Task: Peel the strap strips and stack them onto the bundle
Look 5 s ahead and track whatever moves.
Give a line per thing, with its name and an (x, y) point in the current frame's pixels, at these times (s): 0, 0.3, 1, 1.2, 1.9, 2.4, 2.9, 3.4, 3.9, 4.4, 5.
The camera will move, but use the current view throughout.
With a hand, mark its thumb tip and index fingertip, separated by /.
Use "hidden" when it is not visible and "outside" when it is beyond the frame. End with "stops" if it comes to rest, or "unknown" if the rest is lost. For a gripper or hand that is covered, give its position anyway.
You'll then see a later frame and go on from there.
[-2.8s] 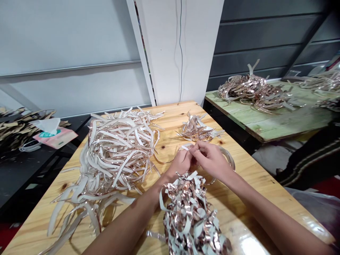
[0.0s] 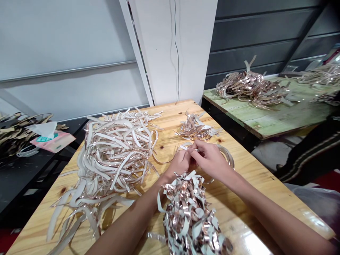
right hand: (190, 151)/(193, 157) (190, 150)/(193, 157) (195, 141)/(201, 150) (198, 136)/(195, 152) (190, 147)/(194, 157) (195, 139)/(198, 149) (190, 147)/(194, 155) stops

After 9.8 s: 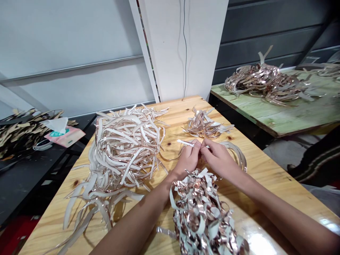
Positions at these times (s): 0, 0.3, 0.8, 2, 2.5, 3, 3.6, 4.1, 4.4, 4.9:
right hand: (201, 146)/(205, 155) (201, 146)/(204, 154) (202, 147)/(203, 154) (202, 148)/(204, 155) (202, 148)/(204, 155) (200, 146)/(204, 156) (202, 145)/(205, 154) (209, 137)/(217, 147) (211, 131)/(207, 141) (199, 147)/(203, 155)

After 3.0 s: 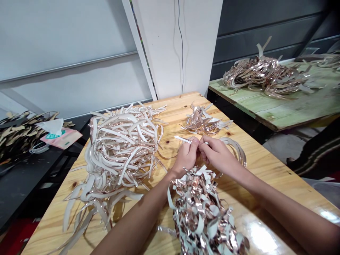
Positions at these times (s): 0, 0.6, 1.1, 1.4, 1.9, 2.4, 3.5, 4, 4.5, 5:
white and rose-gold strap strip: (190, 142) (190, 142) (193, 141) (191, 141) (188, 146) (186, 141) (192, 141) (189, 140) (196, 142) (200, 142)
left hand: (198, 138)/(199, 150) (195, 137)/(198, 151) (190, 133)/(193, 148) (186, 133)/(190, 147) (194, 137)/(199, 148) (186, 133)/(192, 143) (192, 134)/(197, 146) (183, 135)/(193, 142) (196, 138)/(199, 148) (199, 140)/(202, 151)
right hand: (198, 143)/(202, 153) (200, 142)/(203, 151) (207, 134)/(215, 143) (209, 127)/(206, 138) (197, 145)/(201, 152) (205, 130)/(207, 140) (205, 131)/(212, 141) (195, 136)/(202, 142) (200, 137)/(206, 149) (215, 125)/(224, 134)

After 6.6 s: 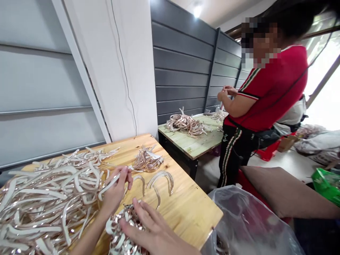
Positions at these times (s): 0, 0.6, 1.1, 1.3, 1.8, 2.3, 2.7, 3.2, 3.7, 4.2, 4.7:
curved white and rose-gold strap strip: (139, 178) (139, 178) (139, 178) (141, 178) (137, 180) (140, 174) (146, 173) (143, 173) (147, 177) stops
right hand: outside/(122, 222) (162, 185)/(161, 178) (167, 174)/(166, 176) (170, 172)/(169, 169) (145, 185)/(146, 191) (132, 183)/(133, 184) (138, 185)/(139, 177) (138, 183)/(142, 188) (136, 183)/(138, 190) stops

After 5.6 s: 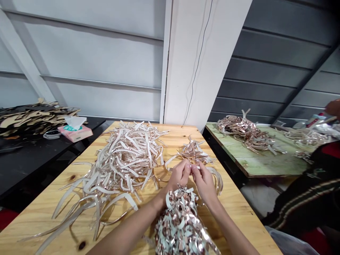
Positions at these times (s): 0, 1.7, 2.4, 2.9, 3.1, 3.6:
curved white and rose-gold strap strip: (191, 165) (200, 171) (188, 163) stops
right hand: (193, 165)/(194, 174) (221, 160)/(226, 168) (192, 165)/(192, 174) (194, 165)/(193, 174) (193, 165)/(191, 175) (190, 168)/(192, 178)

